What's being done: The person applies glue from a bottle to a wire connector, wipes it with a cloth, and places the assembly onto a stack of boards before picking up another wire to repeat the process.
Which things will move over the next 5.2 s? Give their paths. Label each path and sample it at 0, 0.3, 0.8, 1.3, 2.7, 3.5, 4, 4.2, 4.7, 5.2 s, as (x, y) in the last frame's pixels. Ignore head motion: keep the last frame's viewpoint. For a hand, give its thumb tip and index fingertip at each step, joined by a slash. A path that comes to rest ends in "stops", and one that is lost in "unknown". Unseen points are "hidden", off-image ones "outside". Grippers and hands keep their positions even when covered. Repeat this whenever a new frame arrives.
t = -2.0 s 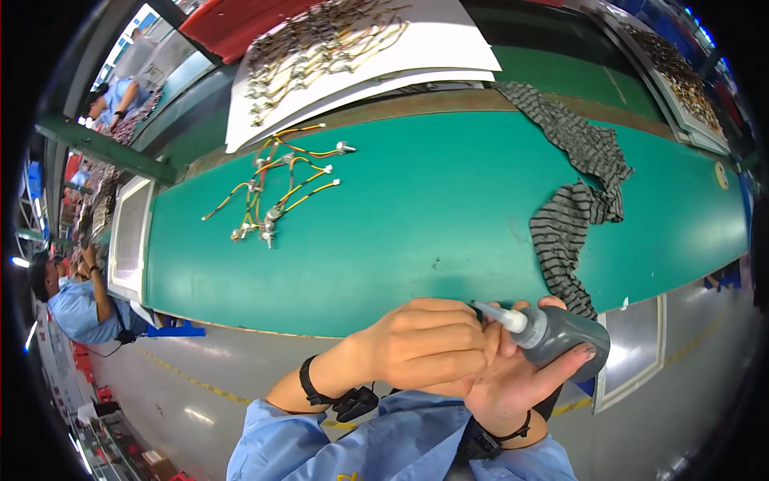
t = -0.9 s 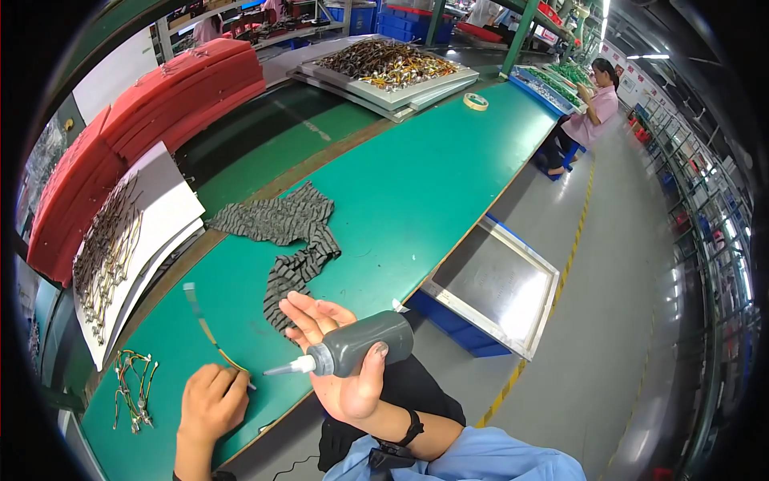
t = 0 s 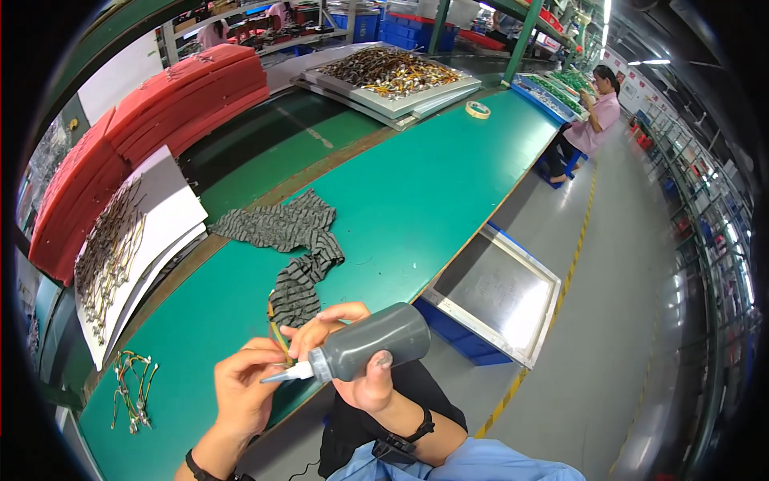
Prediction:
dark glue bottle with nozzle: (364, 345) (313, 344) (300, 356) (309, 336) (355, 334) (344, 317) (339, 346) (338, 346) (339, 351) (343, 352)
yellow-red wire assembly with connector: (278, 334) (223, 353) (223, 308) (259, 310) (269, 302) (241, 303) (248, 303) (247, 307) stops
left hand: (284, 371)/(282, 357) (257, 398)/(252, 384) (284, 395)/(279, 368) (292, 381)/(286, 366) (288, 361)/(287, 344) (282, 370)/(272, 353) (285, 373)/(274, 355) (287, 374)/(275, 356) (288, 380)/(276, 361) unknown
right hand: (396, 357)/(322, 315) (341, 351)/(272, 327) (303, 372)/(270, 329) (325, 337)/(279, 315) (333, 353)/(331, 316) (372, 327)/(334, 298) (352, 386)/(334, 326) (351, 386)/(334, 326) (354, 388)/(334, 329) (358, 386)/(338, 331)

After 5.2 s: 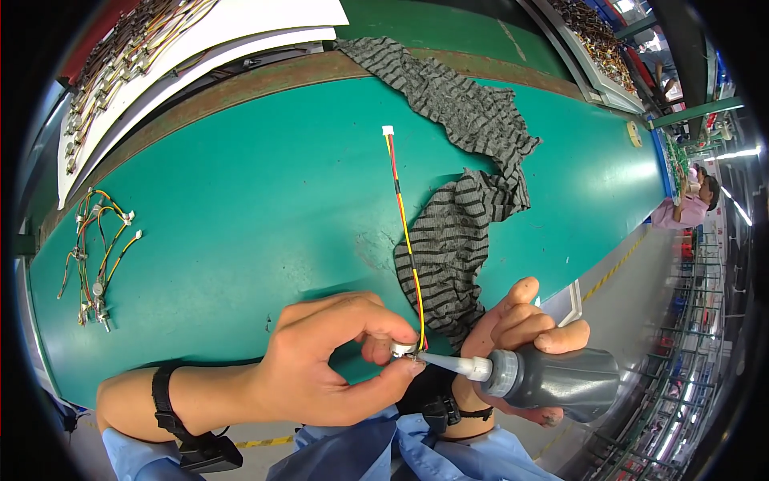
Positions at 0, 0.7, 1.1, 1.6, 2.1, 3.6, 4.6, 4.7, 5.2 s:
dark glue bottle with nozzle: (544, 380) (545, 377) (547, 377) (550, 376) (550, 376) (552, 372) (568, 342) (590, 333) (572, 267)
yellow-red wire assembly with connector: (409, 240) (414, 245) (414, 246) (412, 249) (411, 251) (426, 254) (414, 211) (440, 218) (278, 16)
right hand: (555, 436)/(543, 343) (555, 430)/(543, 343) (554, 427)/(542, 343) (545, 413)/(549, 342) (552, 431)/(543, 341) (553, 433)/(548, 338) (588, 369)/(579, 290) (603, 350)/(595, 282) (572, 252)/(560, 233)

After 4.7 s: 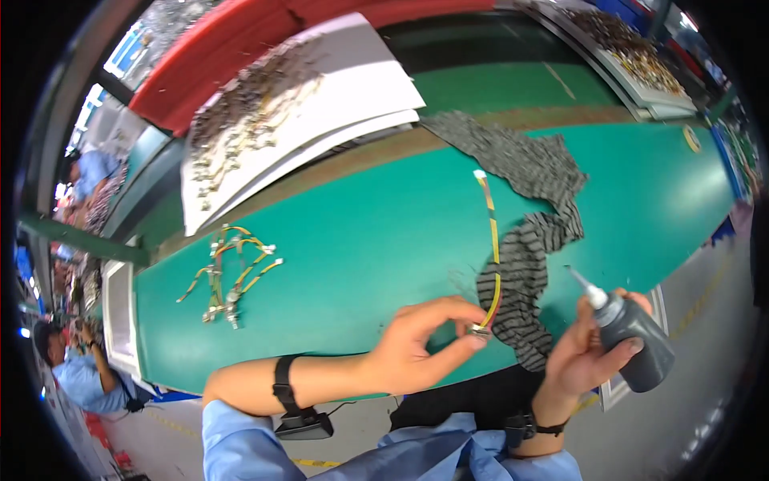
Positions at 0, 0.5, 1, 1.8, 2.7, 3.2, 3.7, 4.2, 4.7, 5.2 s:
dark glue bottle with nozzle: (627, 337) (621, 283) (620, 297) (623, 313) (609, 385) (595, 458) (592, 468) (578, 444) (549, 439) (540, 454)
yellow-red wire assembly with connector: (495, 250) (366, 122) (285, 52) (288, 53) hidden hidden hidden hidden hidden hidden
left hand: (471, 342)/(483, 319) (304, 172)/(318, 158) (243, 78)/(254, 70) (260, 66)/(269, 58) (497, 450)/(521, 453) outside outside outside (463, 472)/outside (470, 468)/outside
right hand: (636, 349)/(632, 291) (616, 268)/(609, 254) (618, 282)/(616, 268) (627, 308)/(622, 282) (644, 386)/(609, 350) (622, 467)/(603, 418) outside/(600, 420) (606, 461)/(586, 402) (582, 460)/(549, 399) outside/(550, 415)

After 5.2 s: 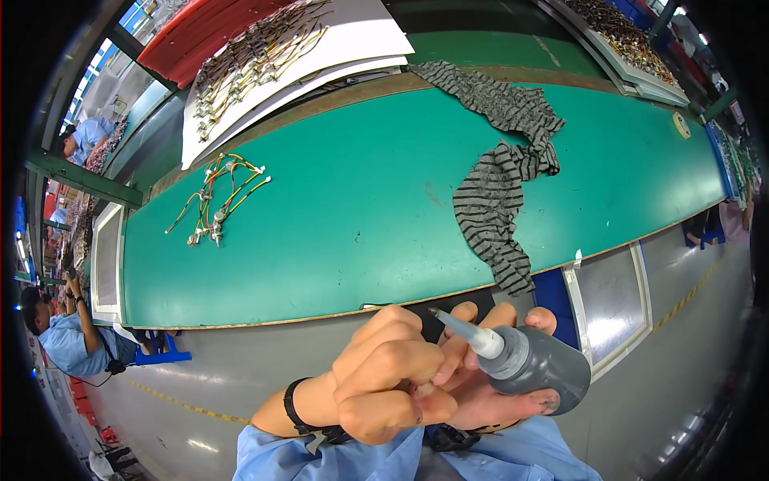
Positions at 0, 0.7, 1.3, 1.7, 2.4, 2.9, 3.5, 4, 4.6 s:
dark glue bottle with nozzle: (529, 363) (528, 373) (542, 395) (539, 398) (541, 386) (574, 236) (557, 231) (582, 222) (532, 235)
gray striped cloth: (491, 207) (491, 207) (491, 207) (491, 207) (491, 207) (491, 207) (509, 220) (509, 246) (474, 270)
left hand: (449, 377)/(402, 398) (413, 380)/(410, 375) (438, 390)/(434, 390) (444, 387)/(435, 390) (443, 370)/(435, 371) (456, 225)/(455, 200) (478, 231)/(483, 217) (494, 224)/(499, 212) (416, 237)/(414, 211)
right hand: (561, 415)/(536, 312) (561, 420)/(541, 310) (556, 451)/(559, 342) (545, 461)/(560, 351) (550, 455)/(553, 336) (551, 228)/(560, 211) (538, 222)/(547, 205) (595, 216)/(567, 197) (561, 228)/(513, 209)

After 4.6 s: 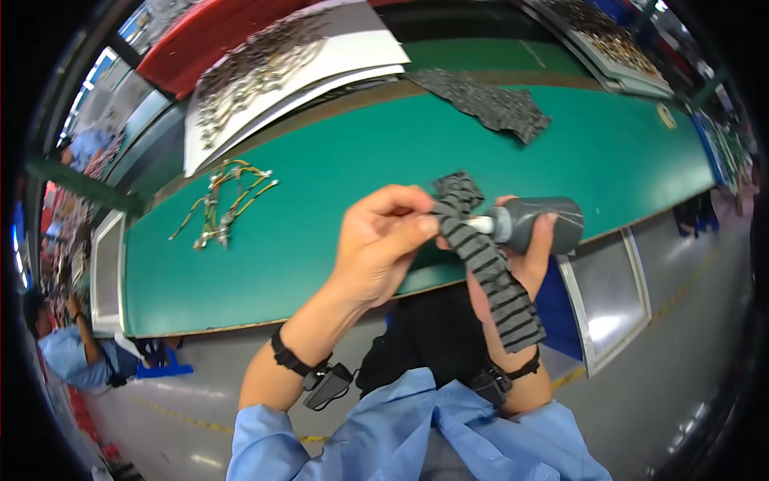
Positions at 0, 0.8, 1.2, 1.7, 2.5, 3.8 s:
dark glue bottle with nozzle: (532, 225) (550, 239) (545, 251) (561, 249) (538, 243) (565, 174)
gray striped cloth: (483, 255) (481, 247) (469, 256) (408, 192) stops
yellow-red wire assembly with connector: hidden hidden hidden hidden (256, 202) (478, 201)
left hand: (431, 224)/(428, 202) (454, 237)/(455, 221) (461, 235)/(458, 217) (288, 190)/(290, 178) (221, 193)/(224, 190) (473, 215)/(477, 205)
right hand: (558, 217)/(514, 202) (574, 230)/(529, 214) (577, 248)/(533, 221) (590, 244)/(546, 222) (568, 234)/(522, 215) (592, 168)/(551, 135)

